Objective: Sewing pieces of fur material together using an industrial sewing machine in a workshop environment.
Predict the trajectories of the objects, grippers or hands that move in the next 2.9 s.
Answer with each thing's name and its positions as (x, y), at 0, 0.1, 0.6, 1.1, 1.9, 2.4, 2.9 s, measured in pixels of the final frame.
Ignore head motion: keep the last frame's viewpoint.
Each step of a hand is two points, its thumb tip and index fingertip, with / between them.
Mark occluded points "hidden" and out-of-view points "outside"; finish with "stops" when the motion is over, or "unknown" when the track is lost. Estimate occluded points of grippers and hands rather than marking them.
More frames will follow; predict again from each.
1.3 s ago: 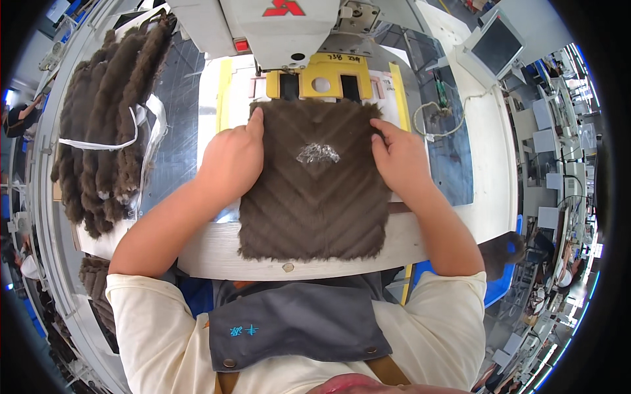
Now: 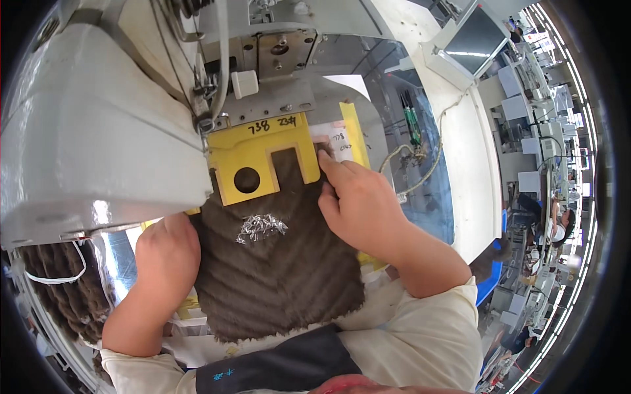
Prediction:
brown chevron fur panel: (273, 251) (273, 251) (270, 249) (270, 248) (274, 243) (269, 239) (270, 226)
left hand: (182, 223)/(178, 218) (183, 223)/(178, 210) (190, 218)/(175, 184) (193, 223)/(177, 188) (192, 216)/(179, 187) (198, 207)/(182, 191) (41, 192)/(34, 192)
right hand: (326, 191)/(324, 158) (327, 188)/(325, 156) (341, 174)/(332, 149) (344, 169)/(335, 142) (343, 166)/(334, 139) (337, 166)/(329, 136) (331, 161)/(325, 132)

